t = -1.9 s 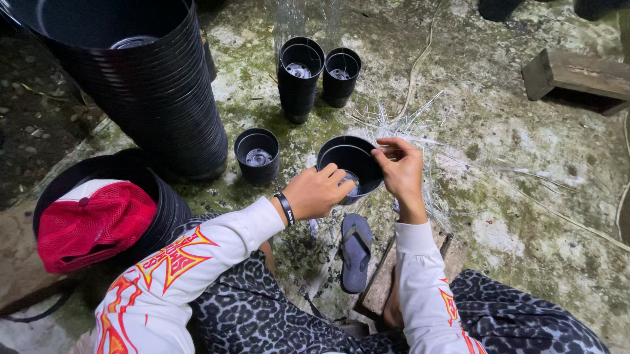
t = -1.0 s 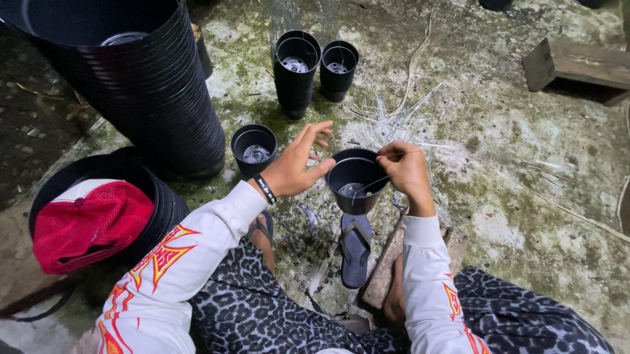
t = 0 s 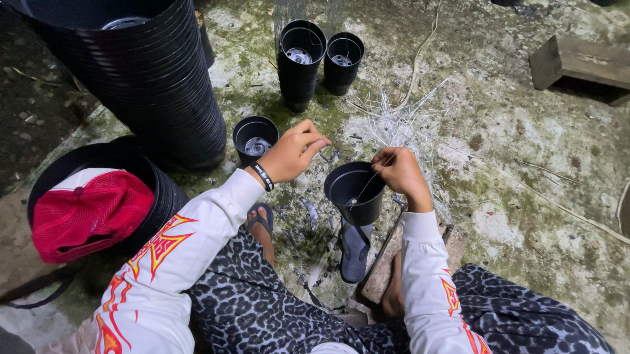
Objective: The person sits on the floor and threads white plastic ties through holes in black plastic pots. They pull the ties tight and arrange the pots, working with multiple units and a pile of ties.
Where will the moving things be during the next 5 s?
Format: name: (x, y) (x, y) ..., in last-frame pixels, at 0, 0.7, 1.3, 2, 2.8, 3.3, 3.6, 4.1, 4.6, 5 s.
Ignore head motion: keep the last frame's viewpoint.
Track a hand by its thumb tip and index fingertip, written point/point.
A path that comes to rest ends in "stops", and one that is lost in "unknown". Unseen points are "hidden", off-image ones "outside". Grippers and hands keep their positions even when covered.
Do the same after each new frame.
small black plastic pot: (355, 192) (357, 188) (368, 195) (371, 199) (371, 199) (370, 198) (371, 198) (363, 198) (365, 207) (371, 212)
thin white wire tie: (366, 175) (355, 161) (398, 108) (394, 92) (395, 94) (394, 92) (395, 92) (387, 97) (371, 123) (372, 133)
left hand: (322, 144)/(327, 143) (319, 151)/(320, 147) (331, 171)/(333, 166) (342, 175)/(346, 169) (342, 175)/(346, 170) (341, 173)/(344, 169) (341, 172)/(343, 168) (342, 185)/(342, 177) (340, 211)/(338, 196) (350, 222)/(348, 215)

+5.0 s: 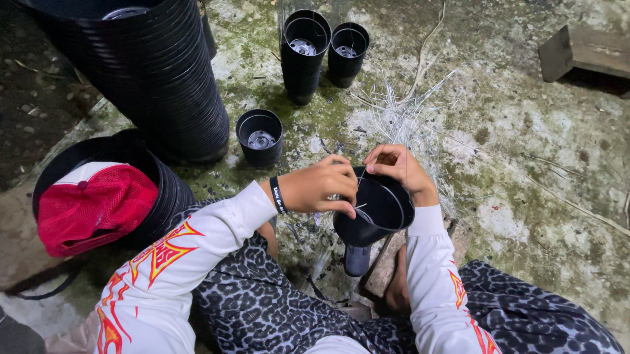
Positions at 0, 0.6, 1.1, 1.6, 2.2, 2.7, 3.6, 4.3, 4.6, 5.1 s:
small black plastic pot: (372, 207) (369, 213) (369, 210) (341, 176) (336, 180) (334, 179) (335, 164) (335, 177) (334, 162) (354, 139)
thin white wire tie: (374, 128) (375, 131) (392, 119) (362, 84) (372, 74) (377, 70) (369, 70) (313, 82) (306, 74) (316, 49)
left hand: (351, 218)/(349, 210) (349, 220)/(349, 215) (354, 213)/(351, 206) (346, 177)/(336, 171) (343, 163)/(342, 157) (343, 162)/(341, 156) (336, 152)/(339, 137) (329, 174)/(334, 170) (333, 156)/(331, 152) (329, 140)/(326, 129)
right hand: (370, 169)/(367, 163) (367, 173)/(364, 169) (365, 170)/(362, 164) (376, 144)/(370, 138) (355, 143)/(354, 144) (354, 142)/(353, 144) (350, 158)/(352, 152) (343, 176)/(345, 171) (341, 163)/(346, 158) (332, 156)/(335, 152)

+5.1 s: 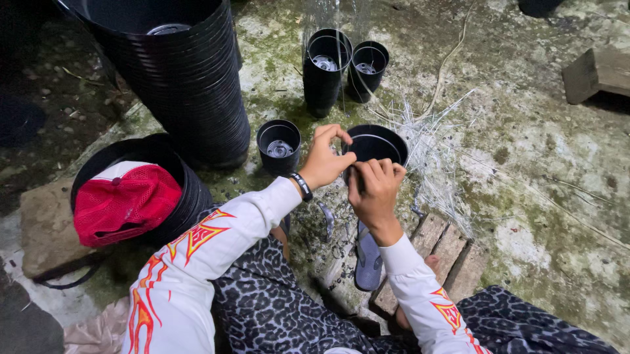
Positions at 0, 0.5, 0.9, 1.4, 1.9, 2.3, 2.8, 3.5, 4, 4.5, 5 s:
small black plastic pot: (373, 154) (369, 150) (375, 175) (378, 177) (357, 186) (358, 188) (360, 180) (358, 185) (357, 184) (357, 173) (357, 173)
thin white wire tie: (340, 69) (316, 81) (431, 62) (383, 64) (433, 86) (438, 91) (436, 90) (412, 88) (395, 86) (423, 87) (457, 82)
left hand: (348, 154)/(346, 143) (349, 154)/(346, 129) (347, 142)/(355, 120) (356, 163)/(359, 159) (363, 181)/(364, 176) (366, 179)/(363, 173) (367, 172)/(364, 169) (364, 164)/(364, 159) (366, 158)/(365, 156) (361, 167)/(360, 163) (364, 171)/(361, 168)
right hand: (351, 170)/(354, 166) (347, 173)/(350, 171) (416, 169)/(413, 164) (430, 156)/(434, 141) (378, 159)/(376, 157) (379, 160)/(378, 159) (381, 156)/(380, 155) (372, 160)/(375, 161) (374, 159)/(376, 157) (378, 162)/(376, 156) (372, 162)/(372, 162)

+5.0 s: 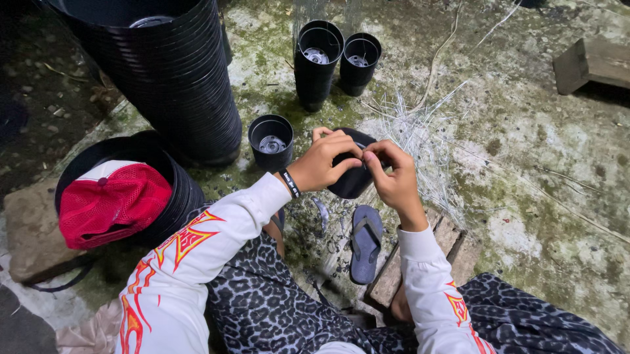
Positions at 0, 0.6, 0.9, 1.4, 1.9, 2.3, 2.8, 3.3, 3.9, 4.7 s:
small black plastic pot: (351, 165) (353, 171) (356, 171) (363, 181) (351, 201) (355, 189) (357, 182) (365, 177) (367, 175) (357, 190)
thin white wire tie: (453, 71) (450, 95) (476, 101) (422, 88) (390, 78) (399, 80) (423, 83) (421, 82) (416, 82) (421, 67)
left hand: (359, 163)/(356, 160) (367, 162)/(361, 157) (368, 159)/(361, 156) (361, 170)/(365, 166) (354, 188)/(356, 187) (355, 161)/(354, 160) (356, 164)/(354, 156) (361, 168)/(361, 164) (358, 174)/(357, 170) (346, 140)/(340, 122)
right hand: (366, 154)/(366, 154) (372, 150)/(371, 154) (377, 150)/(377, 156) (376, 162)/(380, 165) (363, 174)/(366, 176) (366, 159)/(370, 161) (364, 154)/(368, 155) (371, 155)/(374, 158) (368, 160)/(372, 165) (398, 162)/(397, 172)

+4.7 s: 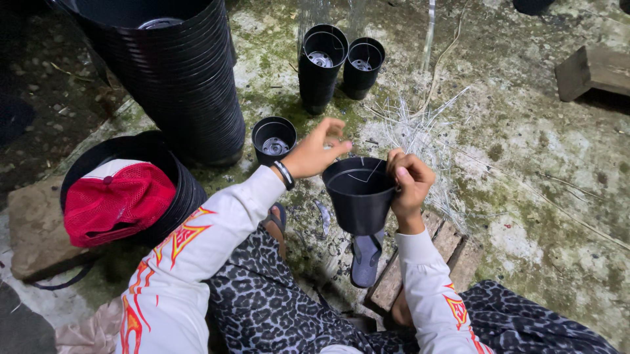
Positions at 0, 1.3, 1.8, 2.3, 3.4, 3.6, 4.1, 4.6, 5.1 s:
small black plastic pot: (360, 194) (349, 157) (350, 160) (321, 194) (349, 152) (376, 97) (364, 58) (367, 54) hidden
thin white wire tie: (424, 74) (338, 94) (334, 94) (309, 74) hidden hidden hidden hidden hidden
left hand: (349, 145)/(344, 127) (333, 134)/(327, 133) (326, 138)/(325, 138) (305, 92)/(313, 90) (350, 128)/(344, 91) (363, 214)/(376, 189) (360, 220)/(371, 193) (343, 218)/(352, 188) (337, 200)/(340, 172)
right hand: (401, 167)/(400, 177) (330, 187)/(328, 179) (331, 191)/(330, 181) (324, 219)/(312, 204) (351, 179)/(344, 173) (373, 130)/(369, 123) (363, 96)/(361, 90) (360, 85)/(369, 79) (348, 144)/(351, 124)

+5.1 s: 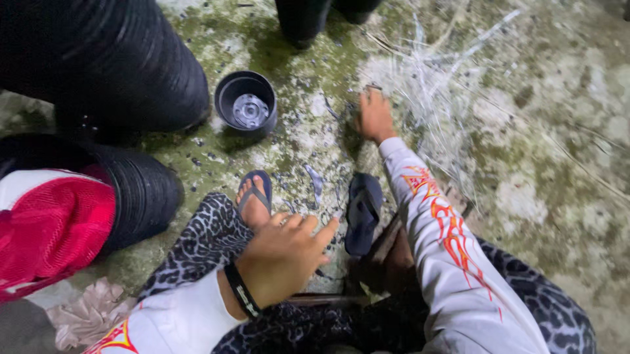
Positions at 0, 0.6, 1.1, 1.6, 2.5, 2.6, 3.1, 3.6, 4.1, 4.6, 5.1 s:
bundle of white wire ties: (433, 103) (433, 103) (436, 114) (413, 135) (388, 153) (387, 150) (364, 150) (376, 163) (369, 158) (367, 148) (388, 134)
left hand: (326, 265)/(334, 221) (322, 281)/(329, 238) (327, 279)/(332, 237) (336, 274)/(340, 235) (357, 175)/(356, 164) (355, 169)/(353, 160) (361, 163)/(359, 154) (362, 158)/(355, 153) (357, 144)/(349, 142) (366, 155)/(357, 150) (350, 235)/(359, 201)
right hand: (356, 118)/(362, 92) (442, 149)/(431, 146) (428, 133)/(423, 134) (356, 181)/(351, 187) (325, 225)/(328, 227) (326, 226)/(330, 226) (373, 182)/(383, 183) (353, 182)/(357, 181) (349, 210)/(350, 206) (374, 190)/(373, 181) (430, 138)/(424, 143)

